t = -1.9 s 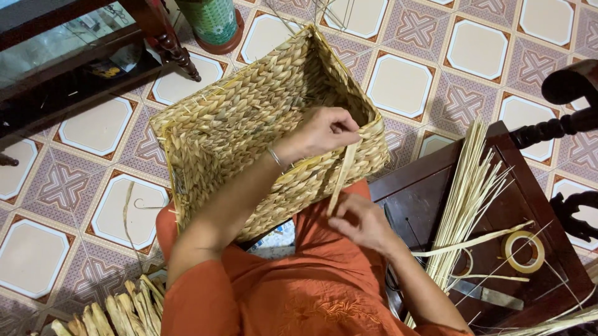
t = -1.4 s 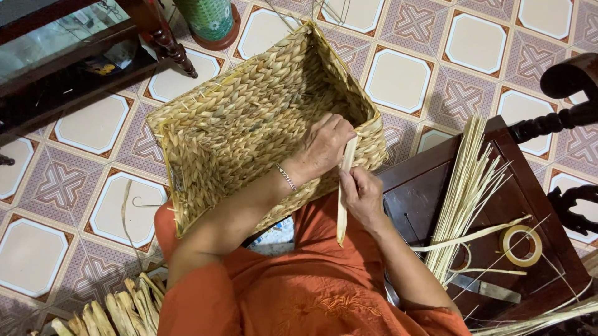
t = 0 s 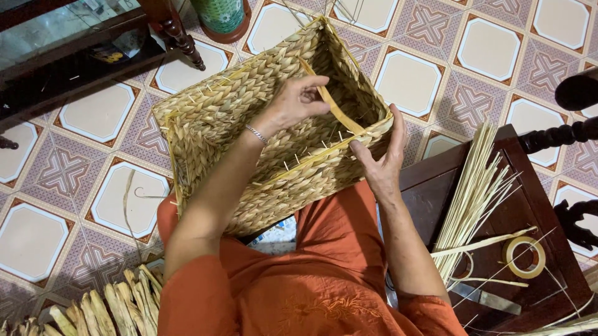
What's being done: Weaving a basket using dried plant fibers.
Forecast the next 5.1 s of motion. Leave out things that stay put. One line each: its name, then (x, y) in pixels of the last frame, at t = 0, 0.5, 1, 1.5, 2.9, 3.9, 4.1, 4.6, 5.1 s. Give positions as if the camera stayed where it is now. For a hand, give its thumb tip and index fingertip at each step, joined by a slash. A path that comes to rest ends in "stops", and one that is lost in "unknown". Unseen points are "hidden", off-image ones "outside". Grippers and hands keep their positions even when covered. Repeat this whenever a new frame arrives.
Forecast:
flat dried fiber strip: (330, 105) (340, 112) (347, 116) (346, 122) (334, 199) (337, 183) (306, 103) (322, 110) (332, 110)
left hand: (326, 105)/(324, 78) (339, 111)/(342, 114) (349, 138)/(353, 122) (349, 135)/(353, 125) (359, 143)/(359, 130) (346, 147)/(350, 140) (340, 128)/(339, 140) (321, 94)/(289, 55) (329, 104)/(328, 117)
right hand: (354, 143)/(393, 106) (358, 144)/(399, 107) (353, 143)/(406, 110) (352, 143)/(364, 145) (340, 176)/(340, 185) (353, 164)/(355, 177) (372, 137)/(398, 110) (343, 148)/(403, 109) (348, 145)/(410, 108)

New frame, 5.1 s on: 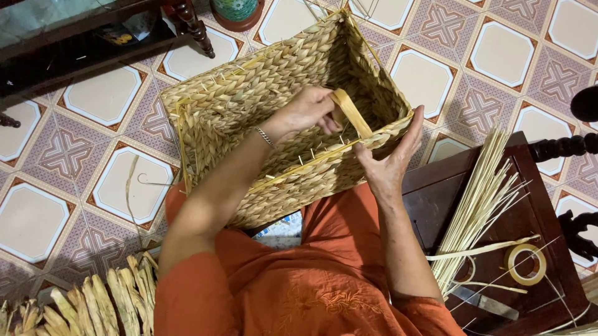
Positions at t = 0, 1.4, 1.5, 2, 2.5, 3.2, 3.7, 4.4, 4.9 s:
rectangular woven basket: (284, 120) (282, 122) (282, 121) (282, 124) (283, 126) (287, 120) (299, 113) (295, 152) (292, 153)
flat dried fiber strip: (348, 110) (361, 126) (362, 130) (337, 176) (334, 188) (349, 170) (349, 170) (349, 170) (387, 136)
left hand: (338, 101)/(335, 113) (356, 135)/(358, 128) (353, 139)/(358, 126) (344, 150)/(343, 141) (348, 149)/(354, 134) (317, 163)/(309, 121) (311, 163)/(297, 175) (331, 137)/(321, 126) (353, 123)/(349, 114)
right hand: (356, 144)/(422, 108) (354, 146)/(362, 151) (354, 155)/(360, 162) (337, 201)/(341, 202) (337, 176)/(340, 185) (398, 176)/(415, 165) (394, 137)/(422, 116) (393, 127)/(399, 123) (371, 142)/(369, 151)

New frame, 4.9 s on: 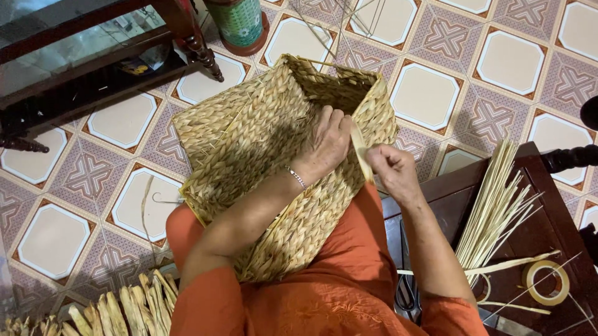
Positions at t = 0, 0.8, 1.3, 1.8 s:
flat dried fiber strip: (361, 152) (318, 111) stops
left hand: (350, 136)/(346, 127) (313, 103)/(297, 80) (318, 111)/(321, 113) (333, 124)/(333, 114)
right hand: (368, 155)/(367, 163) (346, 127)/(350, 107) (344, 132)/(354, 103) (344, 133)/(355, 102)

